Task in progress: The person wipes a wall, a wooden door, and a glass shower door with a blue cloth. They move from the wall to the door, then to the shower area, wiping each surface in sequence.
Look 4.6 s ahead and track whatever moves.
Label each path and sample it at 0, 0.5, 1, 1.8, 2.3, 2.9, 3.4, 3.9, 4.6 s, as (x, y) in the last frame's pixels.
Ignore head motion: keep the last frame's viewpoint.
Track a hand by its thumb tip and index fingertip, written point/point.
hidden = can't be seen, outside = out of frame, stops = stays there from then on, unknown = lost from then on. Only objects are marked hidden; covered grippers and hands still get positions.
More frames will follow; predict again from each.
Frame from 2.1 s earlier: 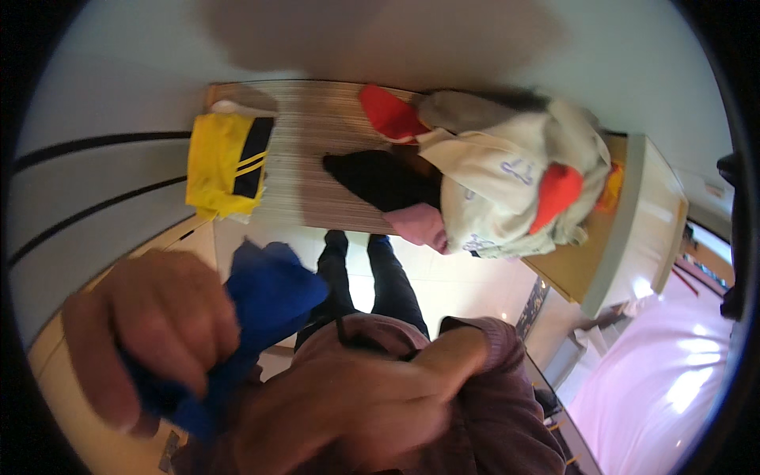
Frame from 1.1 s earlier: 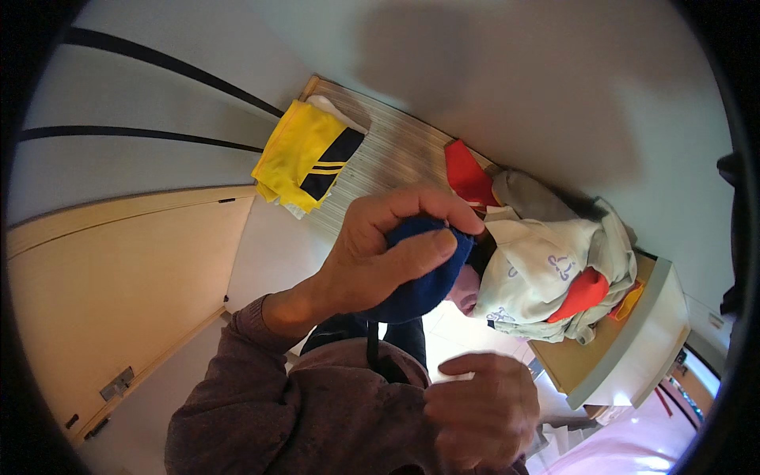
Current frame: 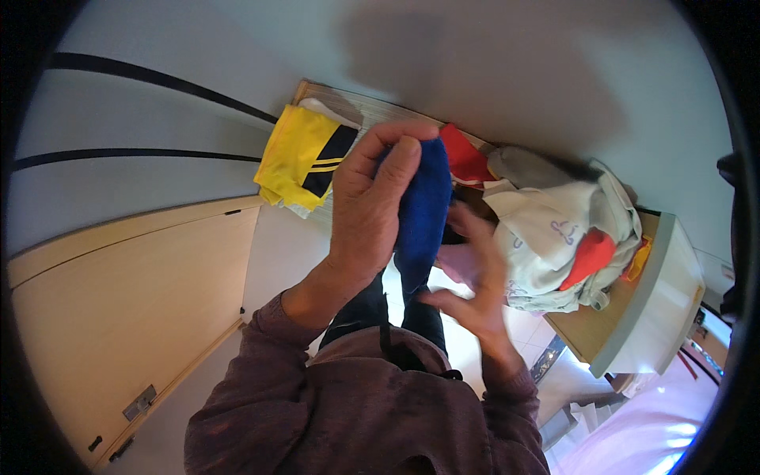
blue cleaning cloth: (423, 214) (450, 212) (484, 161) (515, 80) outside (464, 58) outside (345, 37) (482, 51)
left hand: (407, 146)/(426, 132) (431, 148)/(426, 117) (447, 119)/(456, 103) (449, 15)/(455, 5) unknown
right hand: (432, 297)/(462, 218) (483, 228)/(482, 200) (540, 199)/(525, 185) (599, 111)/(589, 96) unknown

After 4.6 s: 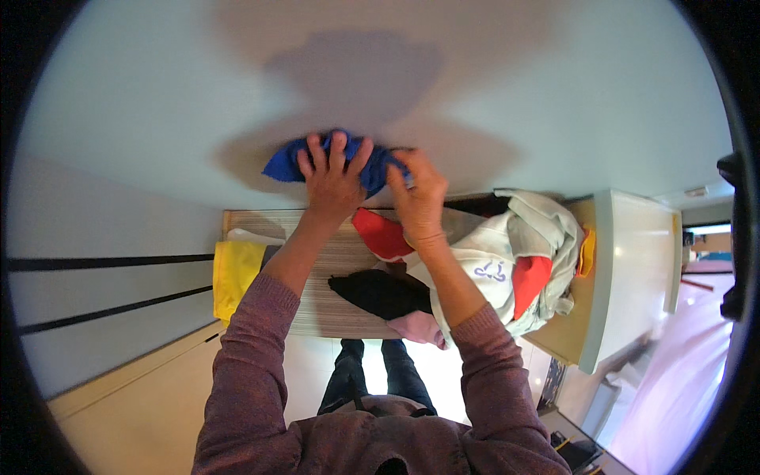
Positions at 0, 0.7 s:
blue cleaning cloth: (336, 160) (666, 123)
left hand: (354, 163)/(370, 137) (628, 69)/(668, 59)
right hand: (391, 165)/(396, 157) (642, 98)/(685, 103)

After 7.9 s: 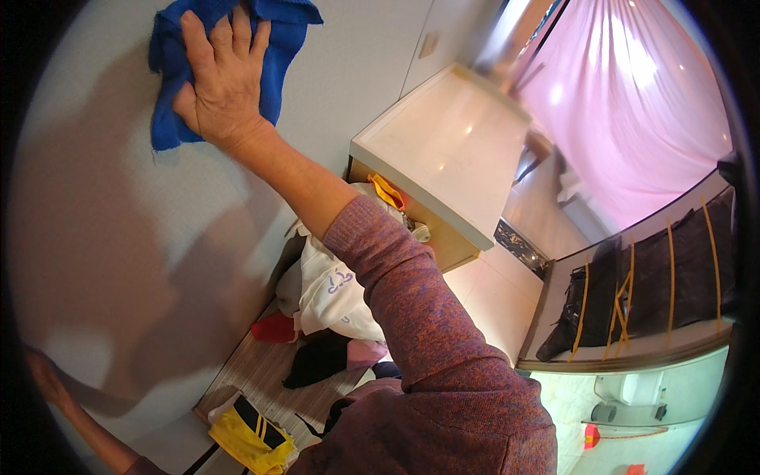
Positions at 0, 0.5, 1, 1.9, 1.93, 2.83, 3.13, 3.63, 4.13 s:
blue cleaning cloth: (226, 62) (186, 110) (78, 231) (106, 312) (105, 314) (99, 393) (98, 434) (138, 452) hidden
right hand: (182, 89)/(186, 25) (148, 156)/(143, 89) (81, 305)/(44, 299) (127, 337)/(97, 350) (127, 340)/(98, 354) (118, 407)/(108, 416) (105, 435)/(94, 443) (143, 455)/(121, 443) unknown

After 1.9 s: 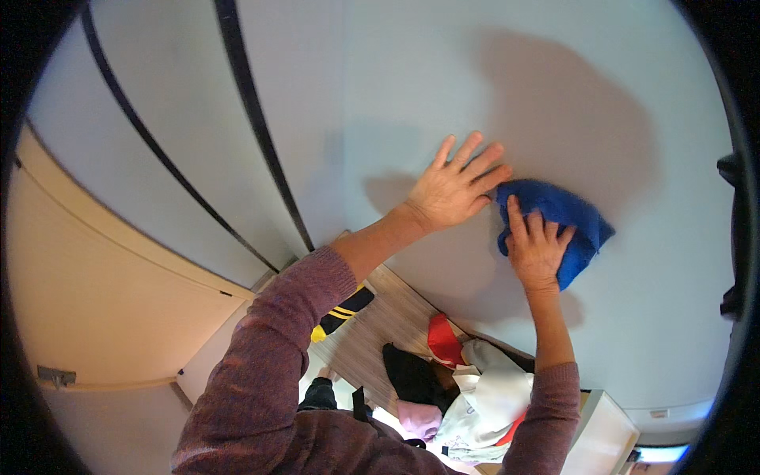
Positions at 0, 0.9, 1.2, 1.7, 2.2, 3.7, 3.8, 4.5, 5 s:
blue cleaning cloth: (552, 226) (437, 156) (388, 129) (334, 166) (294, 126) (263, 71) (276, 110) (211, 28) (240, 152)
left hand: (485, 201)/(509, 172) (249, 57)/(213, 20) (261, 55)/(220, 24) (249, 66)/(207, 30) (253, 62)/(210, 30) (233, 94)/(217, 46) (245, 108)/(221, 66) (99, 147)/(90, 134) (65, 192)/(52, 180)
right hand: (512, 232)/(510, 196) (414, 174)/(402, 153) (381, 138)/(374, 113) (328, 170)/(347, 145) (274, 158)/(290, 113) (254, 75)/(282, 26) (266, 115)/(298, 80) (216, 35)/(184, 16) (237, 153)/(229, 141)

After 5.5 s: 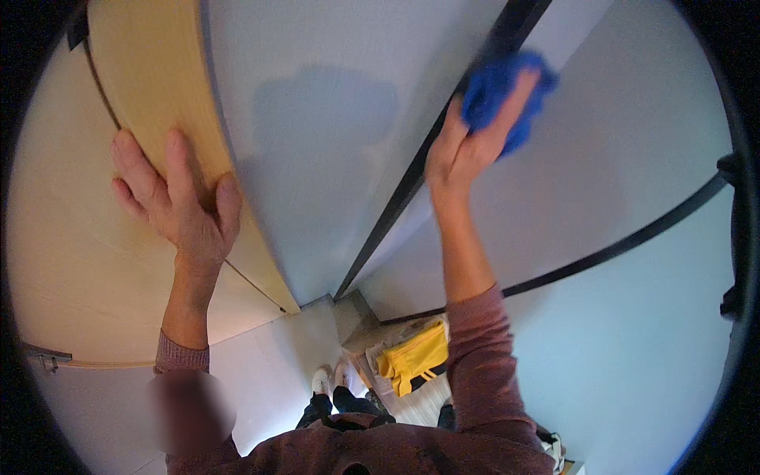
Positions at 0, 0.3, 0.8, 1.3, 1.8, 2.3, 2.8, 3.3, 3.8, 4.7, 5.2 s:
blue cleaning cloth: (505, 101) (416, 219) (560, 89) (404, 217) (373, 174) (317, 264) (264, 287) (153, 58) (227, 266) (234, 239) (170, 269)
left hand: (225, 170)/(172, 125) (221, 175)/(155, 133) (215, 182)/(147, 145) (223, 180)/(154, 140) (238, 180)/(178, 132) (255, 178)/(199, 126) (141, 236)/(136, 207) (145, 245)/(140, 225) (151, 276)/(139, 259) (163, 282)/(159, 274) (144, 317)/(137, 303)
right hand: (451, 99)/(517, 74) (382, 238)/(418, 210) (531, 74)/(577, 48) (378, 251)/(386, 208) (345, 195)/(374, 155) (322, 265)/(333, 252) (260, 295)/(257, 281) (155, 107)/(130, 62) (219, 284)/(207, 275) (206, 264)/(200, 241) (176, 272)/(170, 251)

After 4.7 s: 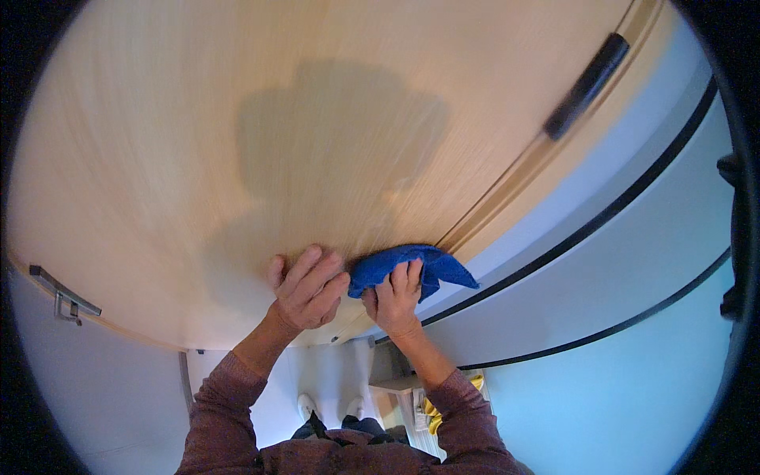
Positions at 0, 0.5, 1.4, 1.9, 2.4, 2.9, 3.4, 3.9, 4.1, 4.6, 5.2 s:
blue cleaning cloth: (406, 268) (364, 277) (394, 129) (354, 290) (258, 157) (197, 310) (109, 226) (35, 214) (25, 228) (85, 127) (401, 236)
left hand: (337, 286)/(343, 278) (300, 313)/(304, 297) (431, 186)/(429, 143) (356, 314)/(364, 303) (267, 204)/(259, 158) (219, 311)/(208, 296) (128, 232)/(113, 210) (38, 202)/(28, 200) (36, 217)/(28, 218) (114, 131)/(75, 92) (395, 263)/(404, 247)
right hand: (364, 281)/(374, 261) (365, 281)/(376, 263) (475, 222)/(488, 200) (375, 303)/(375, 294) (339, 249)/(354, 220) (223, 323)/(218, 311) (234, 276)/(224, 250) (251, 256)/(255, 218) (238, 242)/(248, 206) (323, 256)/(322, 227) (391, 287)/(389, 280)

